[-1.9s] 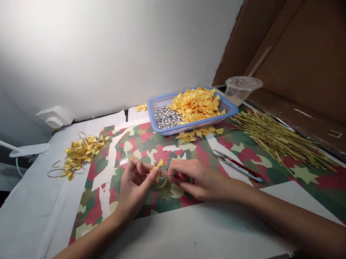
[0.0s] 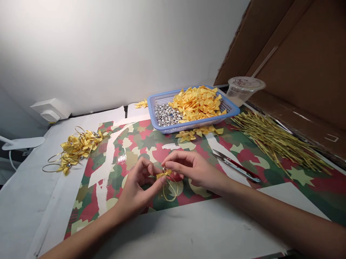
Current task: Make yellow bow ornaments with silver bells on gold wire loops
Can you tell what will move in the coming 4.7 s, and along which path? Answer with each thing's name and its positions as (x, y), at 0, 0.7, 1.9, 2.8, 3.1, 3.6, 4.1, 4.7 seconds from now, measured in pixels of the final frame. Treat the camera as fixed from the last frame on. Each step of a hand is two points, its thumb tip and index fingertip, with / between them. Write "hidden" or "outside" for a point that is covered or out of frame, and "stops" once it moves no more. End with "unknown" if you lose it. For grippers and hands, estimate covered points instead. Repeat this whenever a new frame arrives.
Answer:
needle with gold thread: hidden (166, 166) (184, 146) (184, 147) (175, 162) hidden hidden hidden
left hand: (166, 176)/(152, 178) (166, 176)/(152, 178) (165, 182)/(153, 185) (165, 181)/(153, 183) (160, 176)/(149, 177) (164, 174)/(155, 175) (161, 170)/(155, 174) (158, 171)/(153, 173)
right hand: (163, 166)/(166, 170) (165, 161)/(169, 165) (196, 126)/(199, 126) (197, 124)/(199, 125) (177, 153)/(181, 157) (164, 183)/(168, 178) (161, 178)/(167, 178) (162, 176)/(167, 178)

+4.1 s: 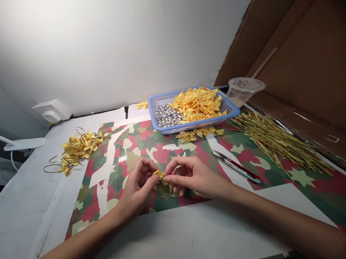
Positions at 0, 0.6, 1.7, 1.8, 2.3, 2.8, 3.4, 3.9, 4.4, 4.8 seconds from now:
yellow bow ornament with bell and gold loop: (161, 176) (160, 176) (160, 176) (160, 176) (160, 176) (160, 176) (158, 176) (152, 179) stops
left hand: (161, 171)/(155, 174) (159, 171)/(154, 174) (157, 174)/(154, 176) (158, 174)/(154, 176) (158, 174)/(155, 176) (158, 174)/(154, 177) (155, 177)/(153, 178) (154, 180)/(151, 181) stops
right hand: (162, 179)/(167, 178) (163, 176)/(167, 179) (166, 178)/(167, 183) (166, 177)/(166, 182) (166, 177)/(166, 181) (163, 178)/(165, 182) (164, 185)/(175, 192) (160, 172)/(174, 186) (160, 175)/(164, 188) (160, 181)/(161, 189)

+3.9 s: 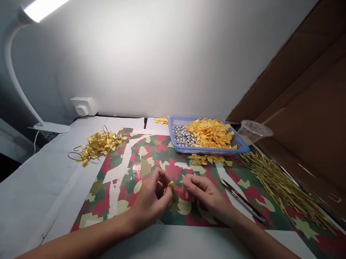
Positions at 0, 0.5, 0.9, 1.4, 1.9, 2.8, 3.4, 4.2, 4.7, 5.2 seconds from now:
yellow bow ornament with bell and gold loop: (170, 186) (170, 185) (170, 187) (172, 189) (173, 192) (173, 193) (166, 186) (173, 195) (175, 193) (173, 192)
red-handled thread snips: (243, 201) (243, 201) (243, 201) (243, 201) (243, 201) (243, 201) (243, 201) (244, 202) (242, 199) (219, 198)
needle with gold thread: (180, 186) hidden hidden hidden hidden hidden (178, 185) hidden hidden (190, 182)
left hand: (171, 187)/(169, 187) (170, 188)/(169, 187) (170, 189)/(168, 188) (170, 193)/(170, 190) (170, 195)/(171, 194) (170, 196)/(172, 195) (167, 186)/(166, 185) (169, 194)/(169, 197) (183, 195)/(187, 201) (174, 191)/(185, 191)
right hand: (184, 180)/(190, 198) (177, 185)/(177, 198) (175, 190)/(174, 198) (175, 194)/(177, 204) (175, 195)/(179, 206) (176, 196)/(181, 208) (183, 177)/(183, 186) (239, 203)/(240, 202) (245, 200)/(240, 202) (217, 192)/(210, 195)

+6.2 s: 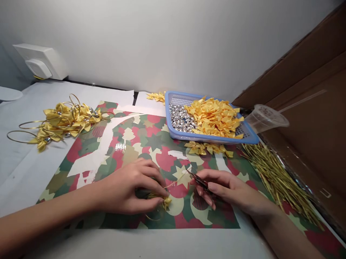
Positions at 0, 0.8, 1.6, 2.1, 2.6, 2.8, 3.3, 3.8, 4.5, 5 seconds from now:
yellow bow ornament with bell and gold loop: (163, 201) (166, 193) (164, 197) (165, 198) (166, 199) (166, 199) (165, 199) (162, 195) (164, 195) (169, 190)
red-handled thread snips: (203, 184) (190, 196) (180, 196) (179, 198) (178, 198) (177, 198) (177, 199) (205, 166) (208, 167) (208, 167)
left hand: (162, 198)/(173, 200) (164, 197)/(176, 187) (164, 197)/(176, 187) (164, 198)/(176, 188) (164, 198)/(176, 186) (164, 198)/(176, 187) (163, 198)/(176, 187) (162, 195)/(176, 184) (162, 197)/(151, 201) (162, 192)/(160, 194)
right hand: (203, 183)/(193, 187) (191, 200)/(183, 195) (184, 199)/(181, 200) (182, 198)/(182, 201) (181, 200)/(181, 203) (181, 199)/(181, 203) (182, 200)/(181, 203) (205, 170)/(204, 164) (178, 192)/(181, 198) (177, 195)/(174, 206)

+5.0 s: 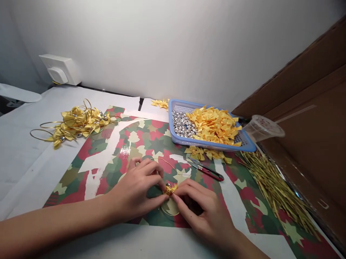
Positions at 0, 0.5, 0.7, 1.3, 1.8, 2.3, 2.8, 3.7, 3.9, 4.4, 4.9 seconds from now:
yellow bow ornament with bell and gold loop: (171, 189) (173, 192) (173, 193) (174, 192) (173, 190) (175, 194) (174, 198) (174, 210) (175, 195) (176, 191) (176, 195)
left hand: (164, 191)/(162, 193) (163, 192)/(163, 198) (163, 194)/(162, 199) (164, 193)/(164, 193) (164, 188)/(167, 191) (167, 190)/(170, 197) (172, 188)/(172, 189) (178, 203)/(167, 196) (177, 193)/(165, 184) (178, 194)/(170, 176) (177, 202)/(173, 177)
right hand: (178, 194)/(175, 204) (183, 196)/(183, 212) (184, 197)/(186, 213) (182, 198)/(181, 212) (182, 199)/(177, 204) (185, 197)/(185, 207) (187, 201)/(182, 214) (194, 207)/(181, 206) (191, 197)/(190, 191) (187, 194)/(187, 201) (183, 197)/(185, 204)

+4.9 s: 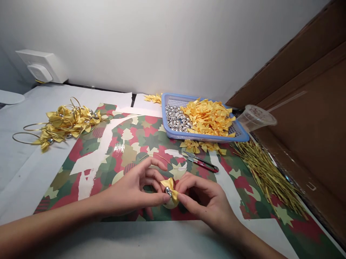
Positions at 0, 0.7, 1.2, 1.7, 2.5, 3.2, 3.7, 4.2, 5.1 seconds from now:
yellow bow ornament with bell and gold loop: (170, 191) (164, 182) hidden hidden hidden hidden hidden hidden hidden
bunch of finished yellow bow ornaments: (68, 123) (68, 123) (68, 123) (68, 123) (68, 132) (59, 136) (51, 139) (32, 138) (32, 138)
left hand: (171, 198)/(166, 173) (162, 174)/(155, 179) (1, 116)/(13, 115) unknown
right hand: (177, 193)/(179, 199) (181, 178)/(176, 172) (185, 173)/(180, 163) (183, 175)/(178, 164) unknown

